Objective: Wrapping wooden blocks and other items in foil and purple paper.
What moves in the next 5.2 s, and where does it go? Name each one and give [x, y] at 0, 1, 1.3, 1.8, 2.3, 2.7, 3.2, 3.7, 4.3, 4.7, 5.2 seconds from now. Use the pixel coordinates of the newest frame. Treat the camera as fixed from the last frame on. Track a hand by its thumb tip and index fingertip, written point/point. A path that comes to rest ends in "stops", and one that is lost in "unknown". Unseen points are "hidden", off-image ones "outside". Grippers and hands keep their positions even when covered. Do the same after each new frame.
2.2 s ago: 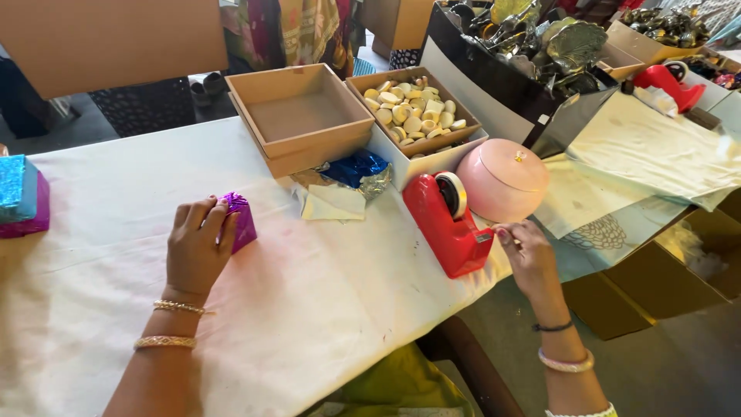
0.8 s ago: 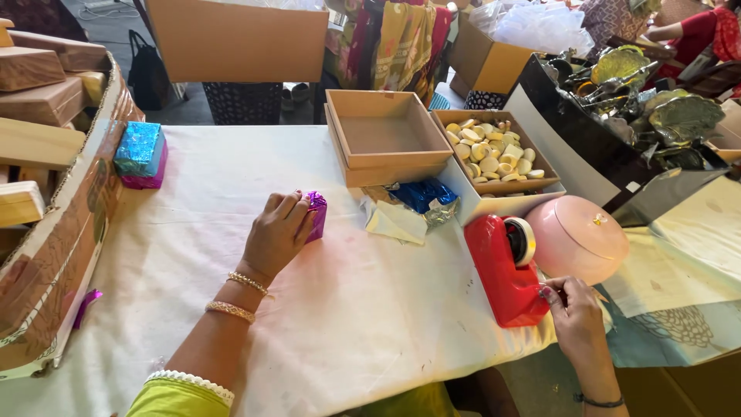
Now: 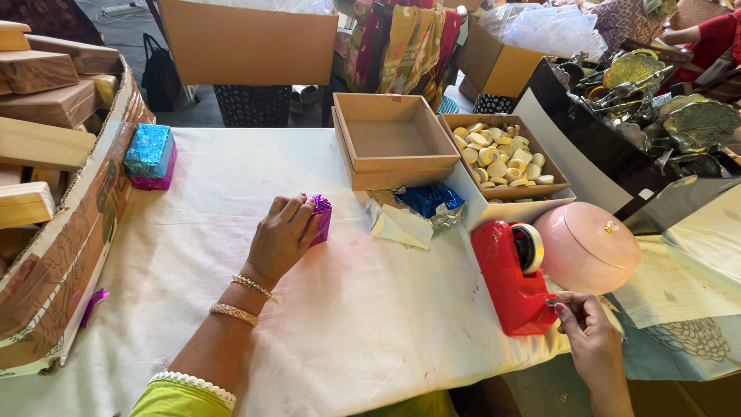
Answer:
purple foil-wrapped block: [318, 219] [321, 216] [319, 217] [317, 218] [320, 220] [321, 217] [319, 214] [317, 212] [315, 213] [318, 183] [312, 179]
piece of clear tape: [550, 298] [464, 300] [356, 219] [315, 199] [317, 204] hidden hidden hidden hidden hidden hidden
left hand: [316, 217]/[311, 206] [318, 215]/[312, 205] [317, 216]/[312, 209] [319, 219]/[314, 210] [319, 218]/[313, 212] [320, 217]/[313, 211] [322, 220]/[320, 204] [322, 221]/[314, 194] [319, 224]/[307, 200] [300, 220]/[310, 190] [307, 201]/[301, 187]
right hand: [558, 306]/[560, 300] [468, 304]/[472, 300] [358, 220]/[362, 224] [318, 198]/[323, 197] [317, 204]/[323, 200] [320, 205]/[328, 192] [332, 206]/[323, 194] [332, 205]/[322, 193] [332, 200]/[321, 195] [331, 188]/[325, 175] [315, 207]/[315, 178]

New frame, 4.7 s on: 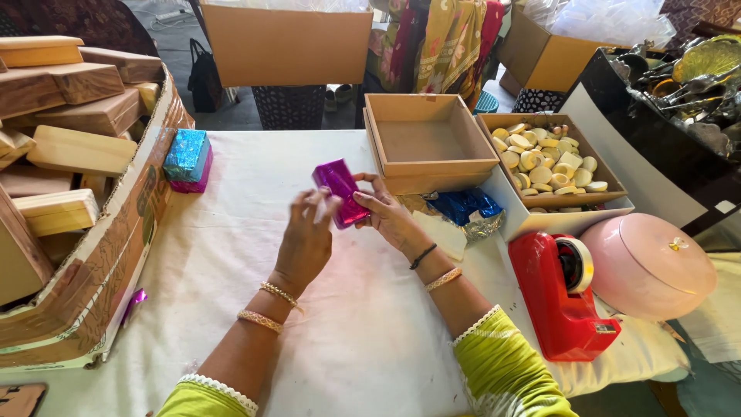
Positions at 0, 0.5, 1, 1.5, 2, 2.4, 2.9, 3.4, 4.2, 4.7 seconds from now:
purple foil-wrapped block: [342, 192] [336, 188] [298, 179] [221, 199] [231, 178] [226, 139] [199, 130] [196, 122] [182, 130] [182, 130]
wooden box with swivel lid: [57, 212] [57, 212] [57, 212] [57, 212] [57, 212] [57, 212] [57, 212] [57, 212] [57, 212] [176, 206]
left hand: [326, 227]/[335, 196] [333, 208]/[327, 192] [286, 187]/[283, 186] [211, 197]/[194, 202] [239, 197]/[210, 170] [234, 163]/[207, 132] [200, 140]/[188, 132] [215, 150]/[207, 119] [265, 357]/[249, 305] [92, 181]/[88, 152]
right hand: [358, 195]/[352, 180] [341, 214]/[341, 183] [352, 203]/[350, 195] [344, 210]/[345, 205] [340, 217]/[342, 211] [341, 217]/[342, 212] [340, 218]/[342, 214] [340, 217]/[342, 213] [340, 217]/[340, 215] [363, 221]/[366, 208]

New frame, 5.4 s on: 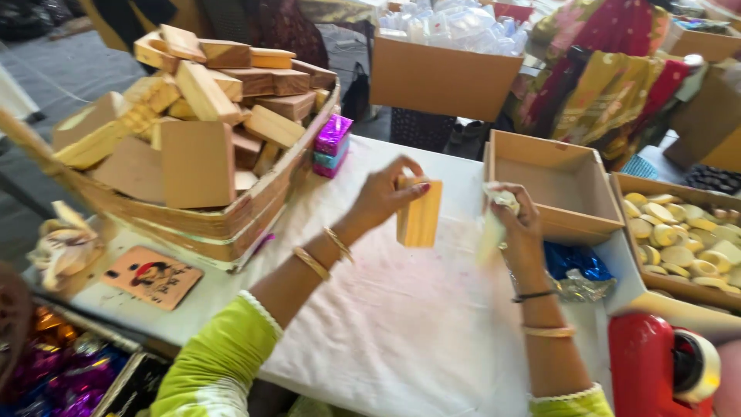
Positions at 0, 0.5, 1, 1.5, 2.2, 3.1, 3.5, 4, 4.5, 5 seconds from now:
wooden box with swivel lid: [418, 212] [446, 231] [454, 248] [455, 252] [445, 234] [448, 218] [456, 220] [438, 209] [444, 214] [445, 219]
white wiping cloth: [494, 226] [488, 225] [482, 225] [477, 224] [490, 268] [492, 251] [489, 270] [472, 266] [483, 271] [482, 272]
left hand: [426, 187]/[417, 176] [436, 196]/[438, 201] [458, 227]/[459, 217] [454, 226]/[452, 214] [417, 215]/[427, 224] [449, 225]/[438, 230] [450, 238]/[440, 224] [441, 219]/[422, 219] [449, 229]/[424, 223] [445, 233]/[425, 227]
right hand: [482, 212]/[484, 199] [472, 214]/[453, 206] [472, 215]/[454, 208] [472, 219]/[465, 224] [475, 233]/[462, 233] [492, 215]/[476, 219] [494, 210]/[471, 210] [451, 235]/[456, 214] [449, 239]/[458, 228] [462, 226]/[466, 235]

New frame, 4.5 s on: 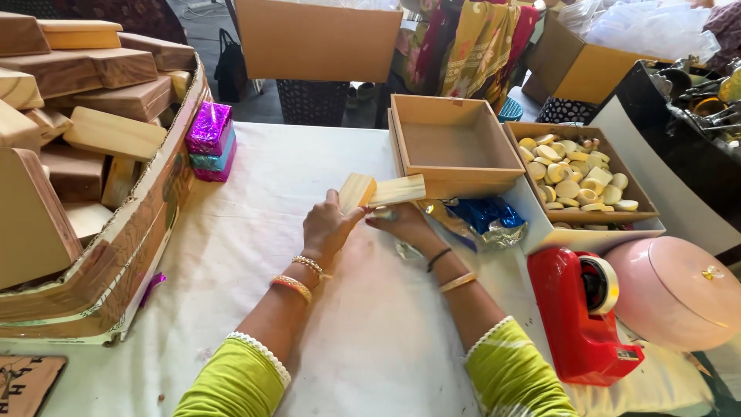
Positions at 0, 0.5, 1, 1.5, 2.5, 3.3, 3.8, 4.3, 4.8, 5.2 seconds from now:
wooden box with swivel lid: [358, 195] [359, 200] [344, 190] [361, 194] [381, 210] [357, 206] [353, 196] [382, 244] [401, 250] [375, 244]
white wiping cloth: [406, 246] [407, 247] hidden hidden [516, 176] [383, 204] [353, 217] [391, 195] [444, 178] [466, 205]
left hand: [365, 209]/[339, 207] [363, 214]/[342, 211] [346, 199]/[332, 207] [360, 203]/[357, 202] [362, 206]/[385, 191] [338, 190]/[350, 178] [331, 188]/[339, 176] [381, 217]/[396, 202] [395, 241]/[411, 221] [369, 236]/[382, 227]
right hand: [368, 219]/[374, 205] [378, 204]/[384, 210] [353, 218]/[361, 205] [358, 224]/[367, 205] [522, 142]/[535, 120] [370, 188]/[371, 177] [351, 219]/[347, 208] [383, 187]/[374, 163] [446, 157]/[443, 154] [452, 175]/[449, 173]

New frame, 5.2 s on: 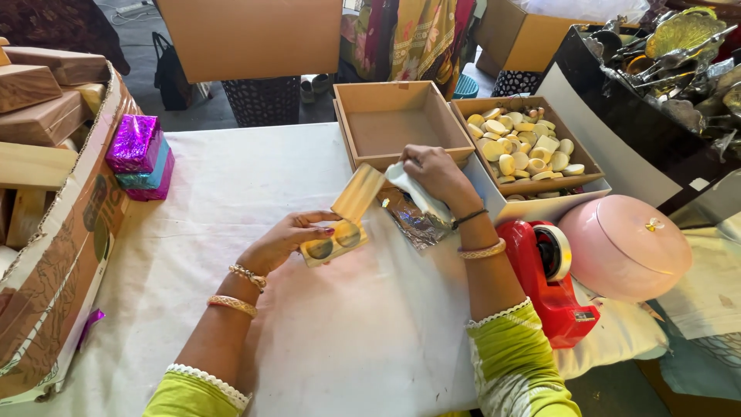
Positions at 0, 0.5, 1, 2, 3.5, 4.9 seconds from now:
wooden box with swivel lid: [333, 241] [345, 243] [335, 232] [326, 212] stops
white wiping cloth: [415, 191] [429, 225] [403, 214] stops
left hand: [329, 232]/[343, 221] [343, 235]/[350, 228] [337, 255]/[332, 218] [328, 239]/[310, 192] outside [437, 116]/[433, 115]
right hand: [406, 160]/[405, 158] [407, 185]/[410, 177] [362, 254]/[338, 209] [335, 288]/[341, 266] [347, 258]/[360, 244] [294, 281]/[303, 267]

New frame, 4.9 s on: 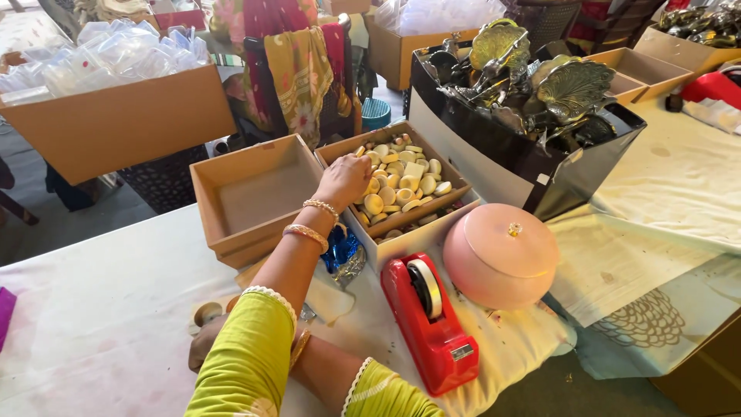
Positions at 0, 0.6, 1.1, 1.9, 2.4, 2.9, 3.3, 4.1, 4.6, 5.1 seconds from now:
wooden box with swivel lid: [214, 314] [214, 314] [214, 314] [257, 291] [264, 291] stops
small round wooden cup: hidden [391, 165] [246, 234] [251, 278] [260, 288] stops
small round wooden cup: hidden hidden hidden hidden hidden hidden [389, 183] [329, 199] [235, 290] [236, 293]
left hand: [368, 174]/[365, 172] [398, 168]/[390, 154] [249, 231]/[260, 225] [263, 284]/[261, 265] [263, 285]/[264, 278] [247, 271]/[249, 268] [229, 261]/[230, 257] [230, 265]/[231, 260] [231, 305]/[233, 264] [237, 312]/[231, 278]
right hand: [224, 384]/[236, 363] [229, 370]/[238, 356] [209, 368]/[231, 351] [292, 253]/[300, 242] [284, 260]/[294, 250] [390, 199]/[400, 185] [385, 188]/[386, 179] [331, 199]/[321, 186] [233, 287]/[232, 275] [302, 276]/[282, 244]

